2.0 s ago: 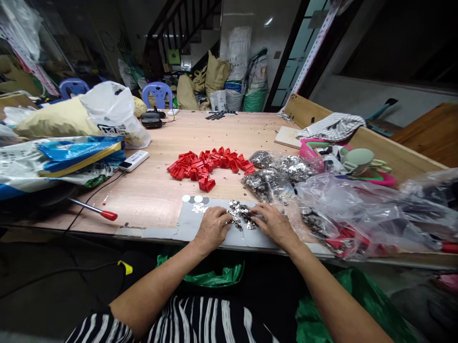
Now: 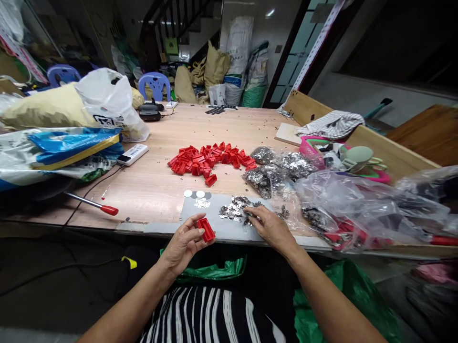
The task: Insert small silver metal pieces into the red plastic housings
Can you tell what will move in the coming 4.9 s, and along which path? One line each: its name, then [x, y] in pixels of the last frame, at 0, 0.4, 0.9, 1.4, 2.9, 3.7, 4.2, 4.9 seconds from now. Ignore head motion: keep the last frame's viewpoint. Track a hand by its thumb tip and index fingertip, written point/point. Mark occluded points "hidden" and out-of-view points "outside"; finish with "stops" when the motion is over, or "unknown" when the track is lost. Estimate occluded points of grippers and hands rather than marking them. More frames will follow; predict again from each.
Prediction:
red plastic housing: [206, 230] [207, 233] [206, 233] [216, 240] [220, 247] [221, 256] [219, 240] [221, 254]
small yellow-handled pick tool: hidden hidden hidden hidden [230, 228] [225, 229] [228, 226] [236, 250]
left hand: [204, 229]/[204, 215] [206, 235]/[204, 220] [209, 241]/[201, 223] [212, 236]/[220, 230] [218, 239]/[221, 240] [223, 245]/[224, 243] [223, 251]/[224, 233] [222, 260]/[228, 246]
right hand: [252, 216]/[244, 211] [242, 219]/[240, 218] [243, 218]/[241, 218] [228, 222]/[230, 224] [229, 240]/[226, 242] [226, 245]/[228, 249] [226, 234]/[228, 240] [229, 252]/[228, 244]

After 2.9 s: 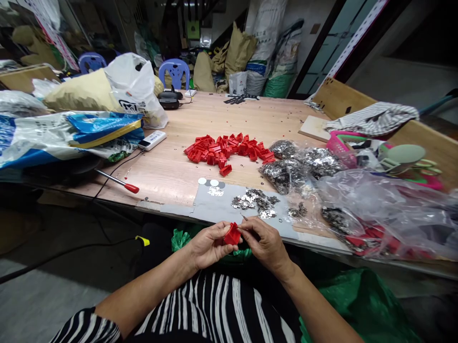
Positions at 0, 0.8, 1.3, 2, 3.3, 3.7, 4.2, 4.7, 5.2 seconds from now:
red plastic housing: [232, 234] [232, 242] [231, 228] [233, 240] [201, 204] [205, 202] [215, 208] stops
small yellow-handled pick tool: [244, 217] [238, 218] [242, 215] [248, 239] hidden [220, 194] [228, 203] [225, 211] [219, 214]
left hand: [231, 227]/[233, 228] [235, 233]/[236, 231] [235, 238]/[237, 221] [234, 246]/[240, 234] [204, 207]/[202, 194] [208, 204]/[207, 189] [217, 211]/[219, 197] [216, 213]/[214, 199] [217, 216]/[220, 201]
right hand: [242, 229]/[238, 230] [238, 233]/[240, 237] [239, 223]/[240, 229] [241, 240]/[240, 233] [224, 188]/[225, 189] [216, 202]/[222, 197] [220, 212]/[227, 208] [228, 214]/[223, 213] [226, 215]/[221, 217]

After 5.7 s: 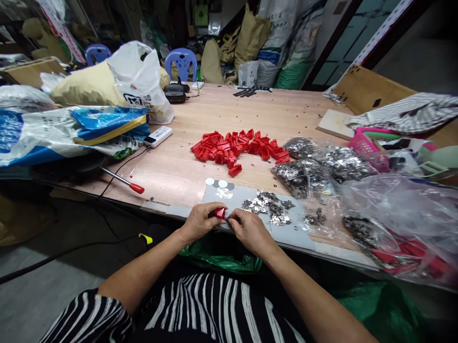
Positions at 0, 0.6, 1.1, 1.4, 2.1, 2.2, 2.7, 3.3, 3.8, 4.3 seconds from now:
red plastic housing: [220, 213] [227, 223] [231, 240] [225, 248] hidden hidden hidden hidden hidden hidden
red plastic housing: [235, 171] [235, 171] [235, 171] [235, 171] [237, 170] [240, 169] [237, 186] [229, 219] [231, 222] [233, 224]
small yellow-handled pick tool: [226, 219] [239, 227] [243, 235] hidden hidden hidden hidden hidden hidden [255, 219]
left hand: [225, 220]/[227, 209] [223, 214]/[225, 218] [228, 229]/[224, 235] [230, 254]/[233, 250] [237, 178]/[240, 168] [240, 178]/[242, 172] [240, 188]/[233, 192] [233, 226]/[231, 209] [236, 229]/[233, 215] [238, 229]/[237, 220]
right hand: [231, 219]/[228, 222] [240, 232]/[231, 215] [246, 233]/[235, 234] [257, 211]/[253, 211] [250, 203]/[248, 202] [251, 202]/[249, 202] [257, 211]/[253, 208] [263, 217]/[261, 220] [262, 216]/[258, 215] [248, 220]/[248, 221]

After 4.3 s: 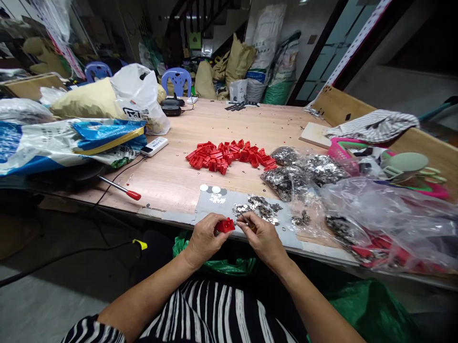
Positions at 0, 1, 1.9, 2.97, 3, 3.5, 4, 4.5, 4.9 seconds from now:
red plastic housing: [225, 226] [228, 232] [227, 232] [230, 233] [230, 233] [229, 237] [211, 223] [198, 210] [203, 209]
small yellow-handled pick tool: [245, 220] [245, 228] [250, 227] [254, 226] [254, 226] [247, 230] [237, 217] [231, 206] [226, 199]
left hand: [230, 230]/[230, 222] [233, 235]/[233, 228] [233, 234]/[232, 229] [235, 237]/[233, 230] [235, 237]/[234, 230] [236, 243]/[234, 235] [217, 232]/[211, 220] [205, 214]/[202, 200] [208, 211]/[207, 198]
right hand: [240, 222]/[239, 223] [238, 229]/[236, 232] [240, 228]/[241, 233] [239, 228]/[243, 229] [239, 229]/[243, 229] [236, 233]/[237, 230] [226, 220]/[225, 218] [223, 199]/[223, 199] [220, 206]/[220, 208]

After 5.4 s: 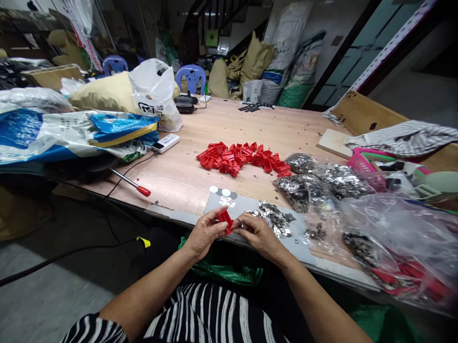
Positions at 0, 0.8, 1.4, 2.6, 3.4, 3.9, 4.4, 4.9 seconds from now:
red plastic housing: [225, 221] [229, 223] [229, 225] [233, 237] [231, 257] hidden hidden hidden
red plastic housing: hidden hidden hidden hidden hidden hidden [238, 168] [239, 182]
small yellow-handled pick tool: [239, 224] [238, 232] [235, 231] [244, 241] hidden hidden hidden hidden
left hand: [228, 223]/[227, 206] [233, 233]/[237, 220] [234, 234]/[239, 221] [231, 226]/[228, 232] [239, 261]/[234, 262] [238, 263]/[244, 253] [245, 174]/[240, 163] [239, 182]/[238, 176]
right hand: [234, 228]/[233, 231] [244, 234]/[238, 232] [243, 235]/[235, 234] [245, 248]/[236, 229] [254, 232]/[249, 234] [247, 209]/[250, 209] [249, 216]/[246, 216] [248, 230]/[242, 230]

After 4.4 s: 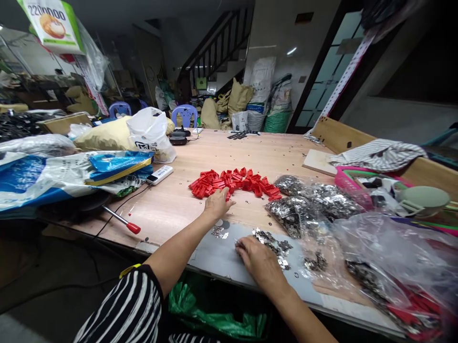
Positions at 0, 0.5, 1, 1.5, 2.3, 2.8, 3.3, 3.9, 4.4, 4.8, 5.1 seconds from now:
red plastic housing: [227, 195] [227, 210] [226, 246] [222, 255] [227, 278] [225, 279] [227, 296] [208, 257] [204, 255] [206, 254] [213, 260]
small yellow-handled pick tool: hidden hidden [259, 250] [250, 261] [240, 266] [254, 266] [244, 277] [233, 238] [230, 235] [228, 233] [232, 244]
left hand: [234, 202]/[228, 190] [227, 211]/[226, 204] [219, 250]/[223, 237] [218, 251]/[223, 237] [226, 264]/[228, 263] [224, 267]/[226, 264] [230, 277]/[230, 279] [211, 261]/[212, 248] [207, 257]/[207, 243] [213, 259]/[210, 246] [220, 266]/[217, 251]
right hand: [241, 247]/[238, 248] [241, 264]/[236, 264] [246, 252]/[246, 250] [238, 261]/[236, 260] [239, 271]/[234, 273] [240, 270]/[237, 269] [232, 285]/[242, 281] [229, 241]/[228, 242] [230, 235]/[228, 235] [224, 241]/[224, 243] [222, 250]/[226, 253]

